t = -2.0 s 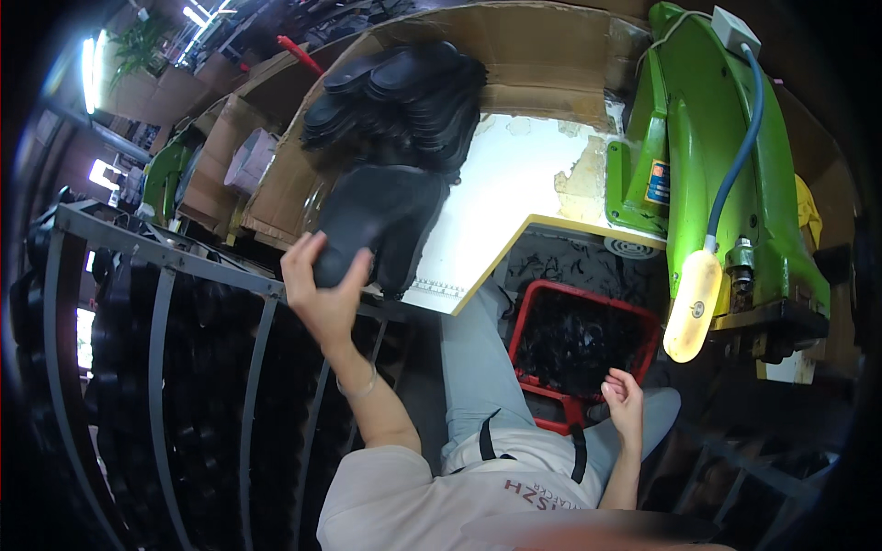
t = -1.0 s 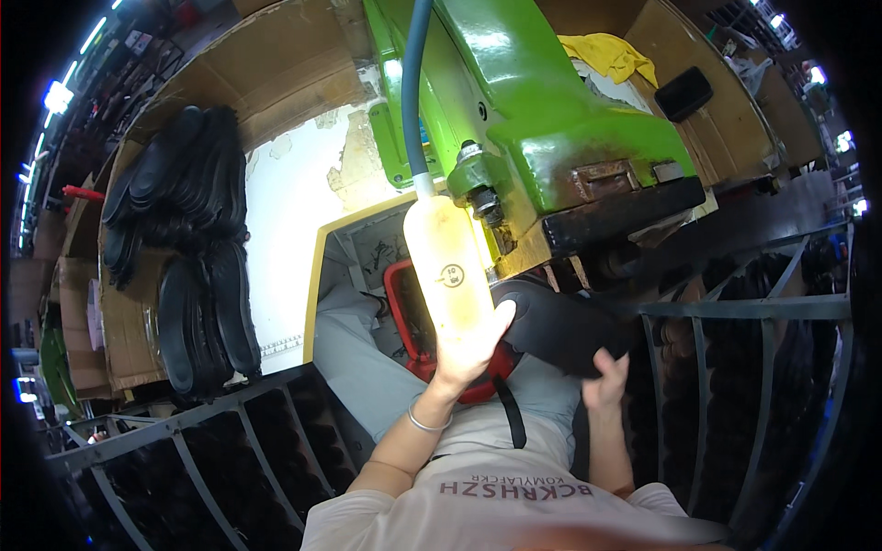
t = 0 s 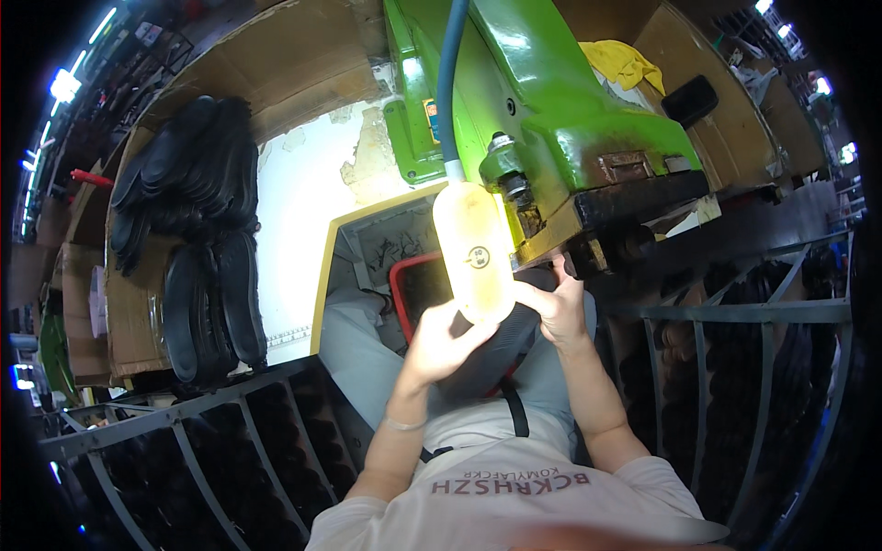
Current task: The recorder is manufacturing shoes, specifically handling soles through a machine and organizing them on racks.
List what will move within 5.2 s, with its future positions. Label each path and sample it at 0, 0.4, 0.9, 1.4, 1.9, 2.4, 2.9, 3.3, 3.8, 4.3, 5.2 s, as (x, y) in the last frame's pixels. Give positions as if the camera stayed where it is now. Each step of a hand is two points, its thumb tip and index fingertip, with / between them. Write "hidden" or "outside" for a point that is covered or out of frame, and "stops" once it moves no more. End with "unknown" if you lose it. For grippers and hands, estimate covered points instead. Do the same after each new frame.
black shoe sole: (496, 337) (536, 324) (547, 292) (454, 332) (602, 304) (657, 142) hidden hidden hidden (610, 95) (610, 95)
black shoe sole: (240, 296) (240, 296) (240, 296) (240, 296) (240, 296) (240, 296) (240, 296) (256, 286) (496, 342) (536, 339) (489, 323)
left hand: (493, 322)/(491, 307) (498, 310)/(494, 296) (487, 302)/(483, 281) (407, 363)/(394, 356) (468, 339)/(463, 314) (462, 302)/(459, 303) (272, 320)/(248, 316) (283, 328)/(249, 331) (480, 342)/(466, 285) (525, 308)/(523, 305) (439, 339)/(435, 324)
right hand: (511, 284)/(522, 251) (556, 391)/(554, 369) (628, 241)/(621, 219) (515, 286)/(516, 256) (623, 263)/(636, 236) (642, 169)/(658, 174) (659, 176)/(666, 173) (626, 167)/(627, 156) (530, 372)/(530, 338) (521, 408)/(518, 379) (573, 279)/(577, 249)

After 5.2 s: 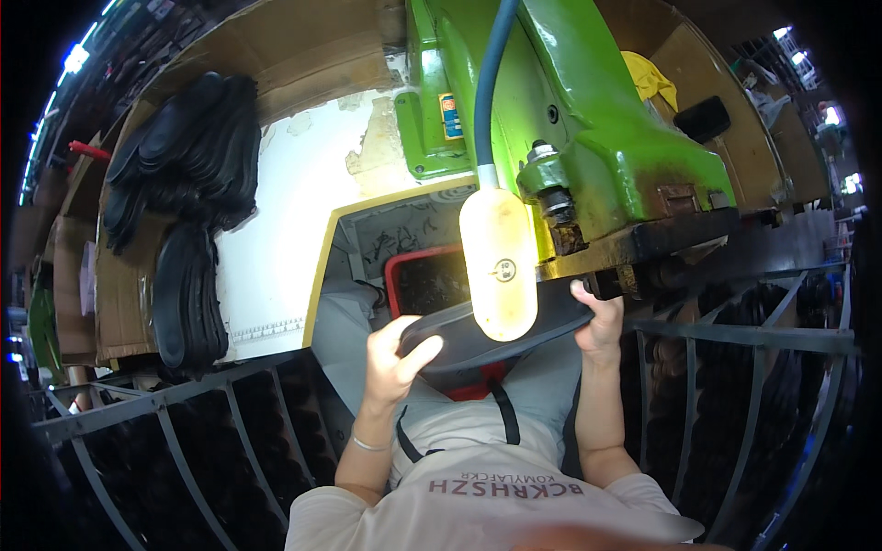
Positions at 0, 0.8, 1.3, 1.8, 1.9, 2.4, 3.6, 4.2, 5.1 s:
black shoe sole: (496, 331) (523, 345) (561, 312) (455, 344) (459, 353) (581, 329) (634, 106) stops
black shoe sole: hidden hidden hidden hidden hidden hidden (531, 362) (557, 337) (476, 345)
left hand: (438, 341)/(435, 325) (497, 315)/(490, 295) (497, 303)/(493, 285) (388, 344)/(378, 340) (414, 369)/(402, 365) (373, 344)/(350, 316) (538, 345)/(535, 296) (523, 312)/(515, 298) (443, 378)/(440, 360)
right hand: (578, 289)/(584, 259) (536, 407)/(535, 389) (642, 255)/(638, 238) (528, 291)/(534, 265) (515, 292)/(521, 255) (627, 273)/(631, 262) (522, 416)/(519, 390) (582, 386)/(586, 355) (526, 290)/(537, 250)

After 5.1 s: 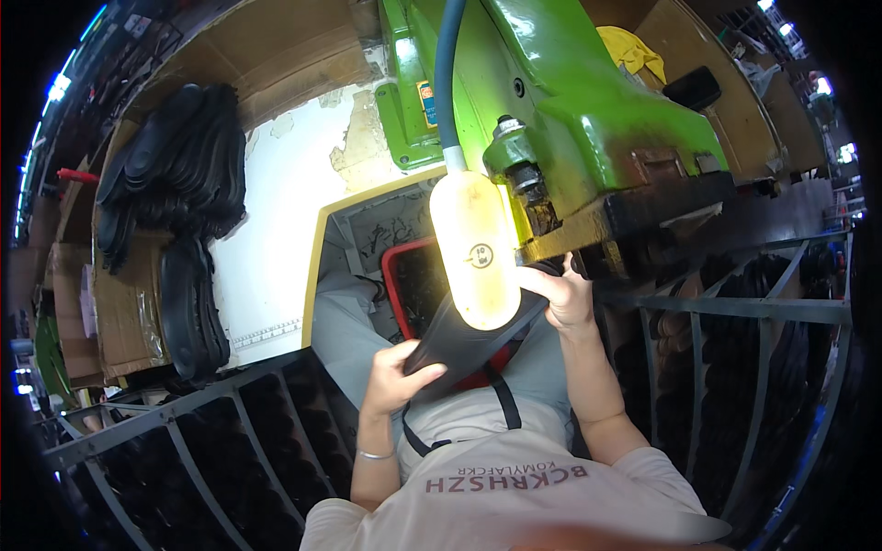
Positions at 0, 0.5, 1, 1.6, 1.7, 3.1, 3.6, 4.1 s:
black shoe sole: (471, 335) (502, 329) (536, 327) (498, 325) (495, 326) (587, 296) (540, 300) (466, 341)
left hand: (441, 369)/(437, 352) (490, 306)/(485, 288) (524, 320)/(521, 294) (467, 314)/(454, 311) (461, 321)/(449, 322) (523, 280)/(518, 274) (461, 302)/(456, 278) (423, 363)/(413, 356)
right hand: (517, 275)/(525, 234) (493, 384)/(490, 359) (549, 333)/(549, 296) (548, 273)/(564, 245) (539, 276)/(554, 247) (652, 269)/(655, 256) (617, 235)/(612, 205) (505, 282)/(529, 239)

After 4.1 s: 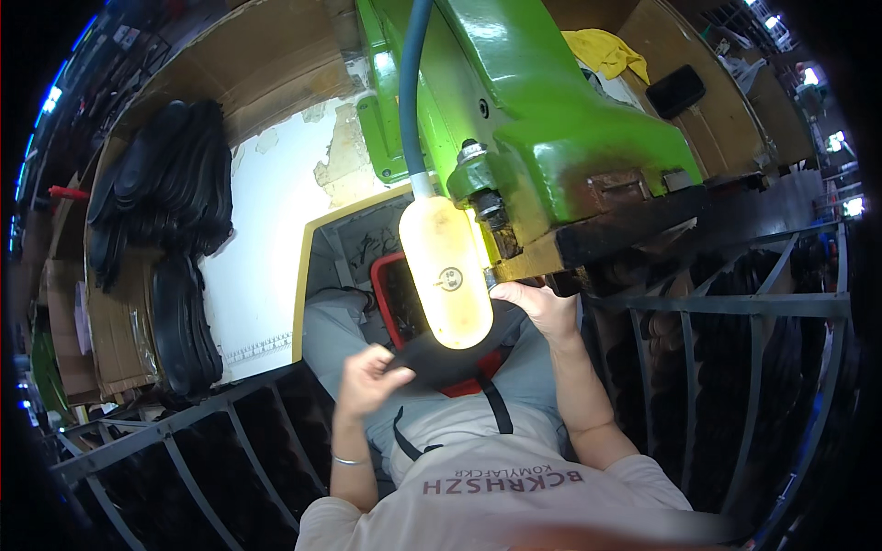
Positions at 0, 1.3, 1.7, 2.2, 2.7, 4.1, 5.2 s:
black shoe sole: (452, 353) hidden hidden (599, 93) stops
black shoe sole: hidden (181, 319) (471, 366) (520, 343) (560, 302) (444, 331) (539, 336)
left hand: (413, 373)/(403, 367) (211, 365)/(172, 352) (445, 383)/(423, 318) (514, 293)/(506, 306) (502, 301)/(495, 290) (377, 332)/(372, 318) (487, 303)/(477, 283)
right hand: (489, 292)/(513, 248) (575, 210)/(575, 205) (532, 351)/(528, 323) (507, 402)/(507, 363) (630, 277)/(628, 249) (529, 276)/(536, 246) (575, 384)/(572, 354)

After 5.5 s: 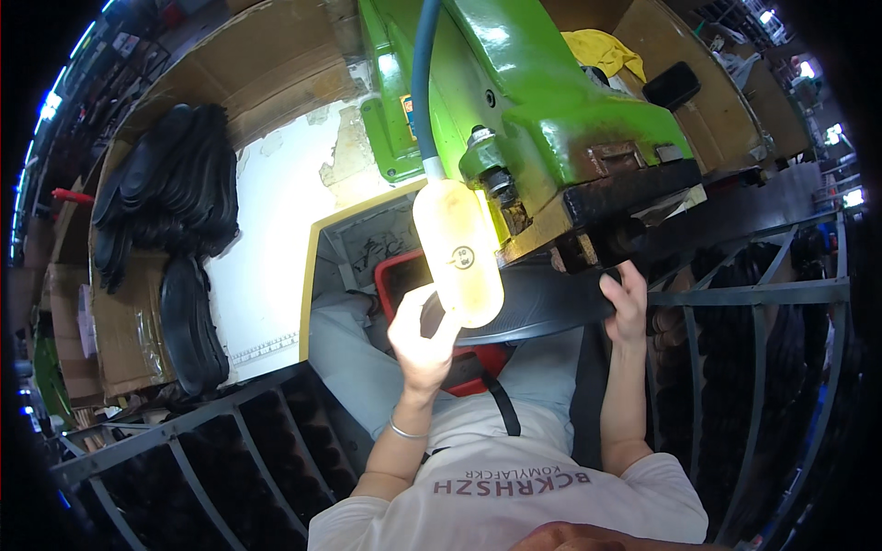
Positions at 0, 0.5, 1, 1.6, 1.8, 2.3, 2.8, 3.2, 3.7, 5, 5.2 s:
black shoe sole: (531, 304) (463, 342) (537, 297) (468, 311) (585, 288) (548, 89) stops
black shoe sole: hidden hidden hidden hidden (191, 321) (189, 325) (507, 327) (527, 339) (533, 298) (575, 298) (573, 291)
left hand: (454, 304)/(441, 290) (426, 366)/(417, 360) (478, 310)/(470, 305) (309, 328)/(308, 319) (193, 367)/(172, 370) (201, 374)/(162, 369) (486, 311)/(483, 283) (509, 298)/(505, 285) (475, 302)/(465, 283) (512, 302)/(505, 284) (506, 298)/(497, 280)
right hand: (602, 282)/(597, 261) (512, 279)/(523, 236) (610, 250)/(624, 229) (550, 283)/(552, 268) (640, 279)/(632, 273) (571, 146)/(558, 142) (524, 366)/(520, 332) (536, 388)/(533, 349) (602, 265)/(611, 239) (637, 282)/(637, 268) (638, 234)/(639, 222)

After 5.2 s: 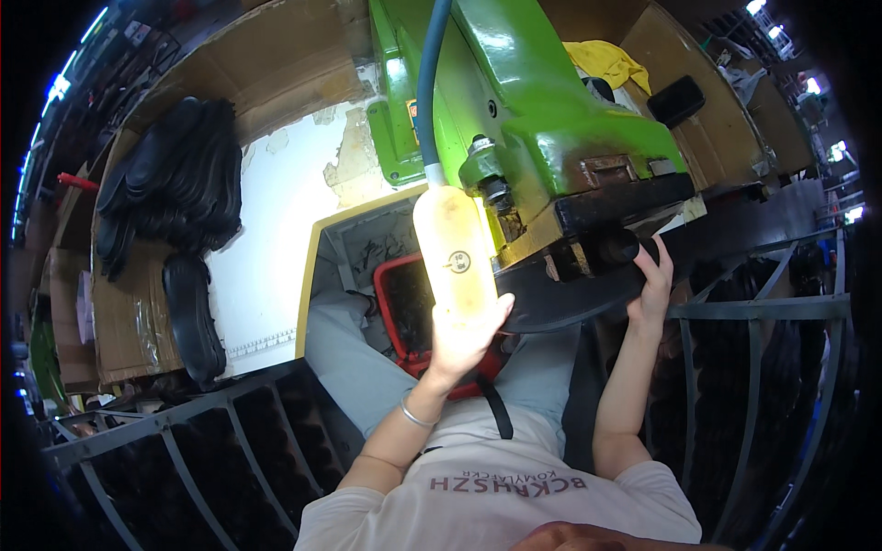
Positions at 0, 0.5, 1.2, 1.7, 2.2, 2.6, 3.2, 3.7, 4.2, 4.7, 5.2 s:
black shoe sole: (568, 299) (438, 330) (508, 323) (491, 334) (492, 341) (539, 320) (676, 184) (676, 184) (676, 184) hidden hidden
black shoe sole: (193, 314) (193, 314) (193, 314) (193, 314) (193, 314) (193, 314) (207, 335) (484, 340) (516, 339) (535, 296) (434, 336)
left hand: (501, 304)/(492, 286) (375, 332)/(368, 318) (507, 335)/(497, 317) (475, 318)/(466, 305) (472, 317)/(466, 304) (336, 322)/(307, 306) (215, 386)/(200, 370) (446, 339)/(429, 278) (502, 300)/(498, 296) (476, 304)/(470, 284) (381, 355)/(371, 338)
right hand: (634, 244)/(636, 232) (526, 278)/(525, 255) (499, 296)/(525, 273) (487, 297)/(507, 281) (491, 292)/(499, 273) (601, 275)/(605, 262) (622, 233)/(642, 233) (526, 367)/(529, 340) (529, 394)/(531, 355) (609, 241)/(614, 210) (515, 288)/(529, 234)

